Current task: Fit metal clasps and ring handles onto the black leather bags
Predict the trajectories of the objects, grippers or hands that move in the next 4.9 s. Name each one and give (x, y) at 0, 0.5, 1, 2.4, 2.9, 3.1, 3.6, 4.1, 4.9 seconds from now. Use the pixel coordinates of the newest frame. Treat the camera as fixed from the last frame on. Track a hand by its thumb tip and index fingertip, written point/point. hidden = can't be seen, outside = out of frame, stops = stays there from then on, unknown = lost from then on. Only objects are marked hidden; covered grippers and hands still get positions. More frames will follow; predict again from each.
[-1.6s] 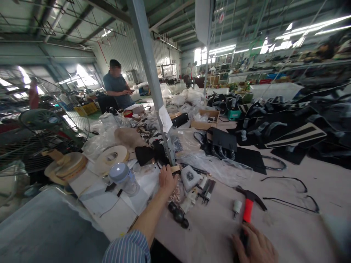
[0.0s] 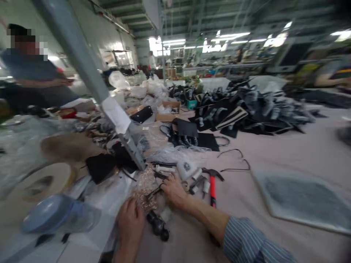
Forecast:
black-framed eyeglasses: (236, 160) (235, 160) (245, 193) hidden hidden hidden hidden hidden hidden
clear bag of copper-colored fittings: (145, 188) (145, 188) (145, 188) (145, 188) (145, 188) (145, 188) (145, 189) (147, 189) (151, 193)
dark metal hand tool: (155, 192) (160, 192) (160, 192) (160, 192) (160, 192) (160, 192) (157, 196) (165, 196) (171, 195)
right hand: (165, 191)/(163, 190) (250, 169)/(245, 169) (274, 180)/(266, 184) unknown

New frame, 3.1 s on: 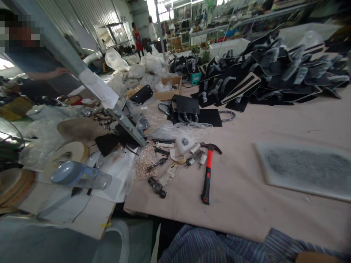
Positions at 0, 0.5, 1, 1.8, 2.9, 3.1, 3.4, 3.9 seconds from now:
clear bag of copper-colored fittings: (146, 162) (146, 163) (149, 164) (154, 167) (156, 165) (157, 168) (155, 172) (146, 173)
dark metal hand tool: (158, 163) (154, 167) (163, 168) (167, 166) hidden hidden hidden hidden

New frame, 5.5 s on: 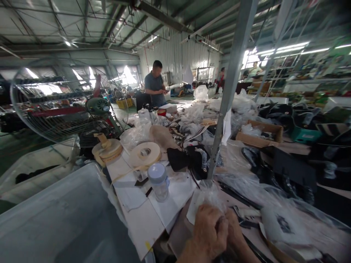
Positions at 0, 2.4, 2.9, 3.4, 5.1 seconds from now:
clear bag of copper-colored fittings: (207, 206) (169, 155) (170, 155) (179, 158) (179, 158)
right hand: (214, 212)/(214, 218) (169, 151)/(169, 151) (173, 153)/(176, 151) (188, 182)/(190, 176) outside

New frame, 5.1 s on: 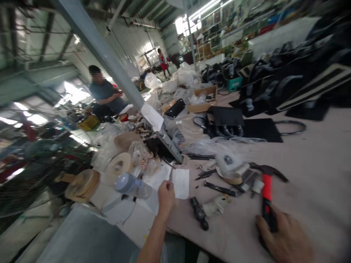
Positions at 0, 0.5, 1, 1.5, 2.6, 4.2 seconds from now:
red-handled claw hammer: (267, 194) (271, 198) (275, 198) (284, 199) (292, 208) (219, 188)
small white bag of metal parts: (229, 162) (229, 162) (225, 164) (224, 165) (209, 150) (209, 150)
left hand: (171, 186)/(173, 188) (211, 173)/(214, 175) (248, 176)/(236, 160) (255, 183)/(252, 170) (182, 192)/(176, 187) (198, 184)/(201, 177)
right hand: (261, 217)/(269, 209) (266, 217)/(272, 209) (268, 217)/(273, 207) (283, 224)/(287, 212) (292, 232)/(298, 224) (220, 214)/(217, 202)

